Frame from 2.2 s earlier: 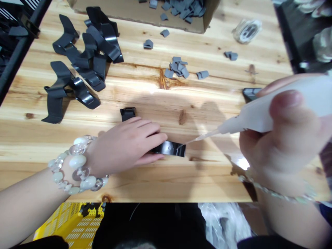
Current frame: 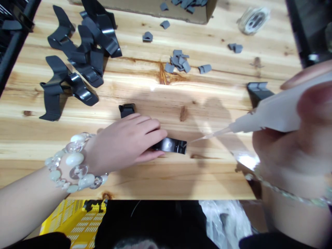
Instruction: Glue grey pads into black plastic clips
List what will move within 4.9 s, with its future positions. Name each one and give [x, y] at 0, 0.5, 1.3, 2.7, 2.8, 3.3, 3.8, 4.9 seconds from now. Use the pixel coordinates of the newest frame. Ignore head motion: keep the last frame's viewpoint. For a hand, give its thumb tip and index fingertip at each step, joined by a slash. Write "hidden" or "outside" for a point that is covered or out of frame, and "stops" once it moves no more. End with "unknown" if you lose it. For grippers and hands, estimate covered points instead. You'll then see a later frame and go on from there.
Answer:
white glue bottle with long nozzle: [285, 111] [281, 108] [274, 113] [289, 59] [278, 57] [244, 66] [254, 63] [271, 44]
curved black plastic clip: [169, 145] [169, 145] [169, 145] [157, 123] [157, 123] [153, 133] [154, 134] [154, 152]
small grey pad: [206, 68] [206, 68] [206, 68] [206, 68] [206, 68] [206, 68] [206, 68] [196, 69]
left hand: [164, 151]/[162, 138] [163, 151]/[162, 138] [163, 150]/[163, 137] [159, 131]/[152, 120] [159, 131]/[154, 120] [157, 140]/[155, 132] [156, 141]/[160, 129] [165, 166]/[167, 147]
right hand: [331, 79]/[289, 86] [329, 78]/[280, 84] [290, 89]/[262, 95] [293, 57]/[267, 68] [269, 68]/[251, 70] [228, 86]/[231, 81] [228, 84]/[244, 79] [203, 71]/[197, 75]

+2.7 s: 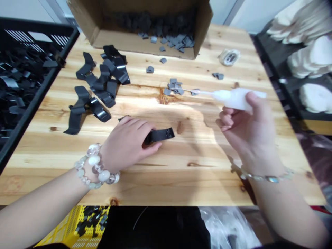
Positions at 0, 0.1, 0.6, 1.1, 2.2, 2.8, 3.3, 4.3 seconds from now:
white glue bottle with long nozzle: [236, 98] [229, 98] [207, 105] [221, 98] [218, 98] stops
curved black plastic clip: [159, 136] [158, 136] [156, 144] [157, 145] [157, 158] [159, 157] [164, 155] [167, 150]
small grey pad: [196, 91] [196, 91] [196, 91] [196, 91] [189, 92] [176, 100] [165, 140] [173, 137]
left hand: [160, 142]/[154, 133] [160, 142]/[156, 133] [159, 149]/[157, 143] [158, 150]/[161, 141] [165, 171]/[167, 155] [166, 160]/[168, 137] [161, 139]/[165, 136] [170, 161]/[164, 147]
right hand: [247, 92]/[235, 97] [235, 97]/[226, 97] [210, 108]/[214, 104] [212, 106]/[224, 101] [194, 94]/[190, 96] [177, 106]/[178, 86] [169, 150]/[161, 131] [173, 137]/[180, 138]

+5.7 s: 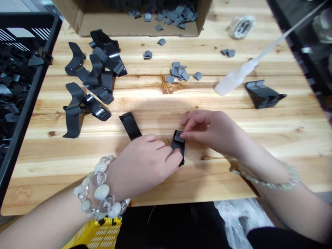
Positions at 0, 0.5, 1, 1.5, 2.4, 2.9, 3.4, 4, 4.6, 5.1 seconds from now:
curved black plastic clip: [178, 147] [178, 147] [178, 147] [178, 147] [179, 147] [179, 149] [183, 161] stops
small grey pad: [179, 137] [179, 137] [179, 137] [179, 137] [180, 137] [182, 137] [181, 148] stops
left hand: [176, 161]/[175, 156] [177, 162]/[175, 156] [178, 162]/[176, 155] [179, 162]/[175, 155] [180, 165]/[175, 156] [164, 142]/[178, 138] [162, 146]/[184, 147] [157, 145]/[184, 148] stops
right hand: [179, 136]/[188, 136] [179, 135]/[184, 137] [180, 136]/[188, 135] [181, 136]/[188, 136] [187, 124]/[193, 125] [192, 126]/[180, 121] [189, 139]/[172, 134] [189, 136]/[176, 133] [190, 136]/[178, 137] [189, 136]/[181, 140]

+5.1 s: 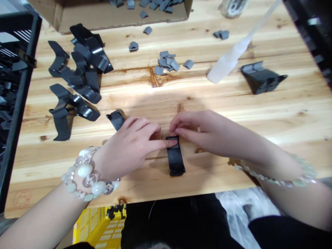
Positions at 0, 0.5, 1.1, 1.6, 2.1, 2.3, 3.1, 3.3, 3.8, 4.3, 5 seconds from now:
curved black plastic clip: [175, 156] [175, 156] [175, 156] [175, 155] [174, 149] [166, 117] [140, 102] stops
curved black plastic clip: [117, 120] [117, 120] [117, 120] [122, 127] [125, 130] [133, 128] [151, 134] [151, 137] [153, 155] stops
small grey pad: [173, 142] [173, 142] [173, 142] [173, 142] [171, 136] [170, 105] [147, 94] stops
small grey pad: hidden hidden hidden hidden hidden hidden [173, 65] [176, 87] [164, 127] [164, 132] [154, 129]
left hand: [147, 142]/[175, 141] [151, 142]/[175, 141] [151, 141]/[176, 142] [126, 109]/[129, 99] [125, 117]/[131, 111] [129, 116]/[135, 113] [157, 138]/[153, 132] [158, 140]/[155, 130] [162, 141]/[151, 148] [166, 147]/[162, 129] [157, 138]/[154, 125]
right hand: [180, 130]/[171, 134] [182, 131]/[172, 137] [181, 131]/[172, 135] [182, 138]/[177, 139] [178, 130]/[178, 134] [175, 100]/[179, 105] [178, 63]/[176, 55] [178, 91]/[172, 88] [164, 132]/[168, 124] [170, 132]/[173, 138] [166, 128]/[165, 122]

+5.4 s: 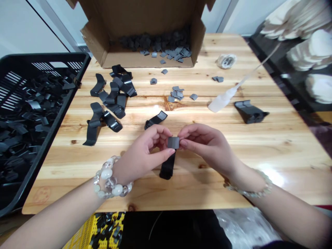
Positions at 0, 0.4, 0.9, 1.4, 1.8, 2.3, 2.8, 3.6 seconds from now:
white glue bottle with long nozzle: [222, 100] [222, 100] [219, 101] [222, 101] [230, 116] [231, 118] [228, 120] [228, 121]
curved black plastic clip: [168, 164] [168, 164] [170, 160] [175, 160] [175, 163] stops
small grey pad: [173, 142] [175, 146] [179, 184] hidden hidden hidden hidden hidden
left hand: [174, 150]/[172, 138] [174, 145]/[176, 147] [174, 184]/[177, 189] [185, 195]/[182, 193] [184, 194]/[182, 197] stops
right hand: [181, 143]/[180, 137] [180, 143]/[178, 140] [209, 108]/[214, 106] [225, 100]/[225, 96] [229, 103]/[222, 108] [222, 111]/[220, 112] [217, 116]/[219, 116] [217, 118]/[219, 117]

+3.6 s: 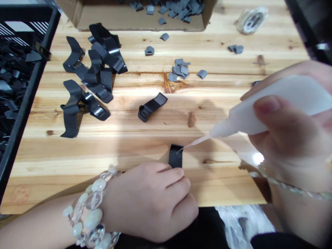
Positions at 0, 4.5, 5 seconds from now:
white glue bottle with long nozzle: [272, 107] [245, 77] [227, 81]
curved black plastic clip: [175, 159] [175, 166] [175, 166]
left hand: [189, 201]/[184, 200] [181, 152]/[171, 155] [177, 146]/[173, 146]
right hand: [249, 102]/[250, 101] [236, 84]/[226, 83] unknown

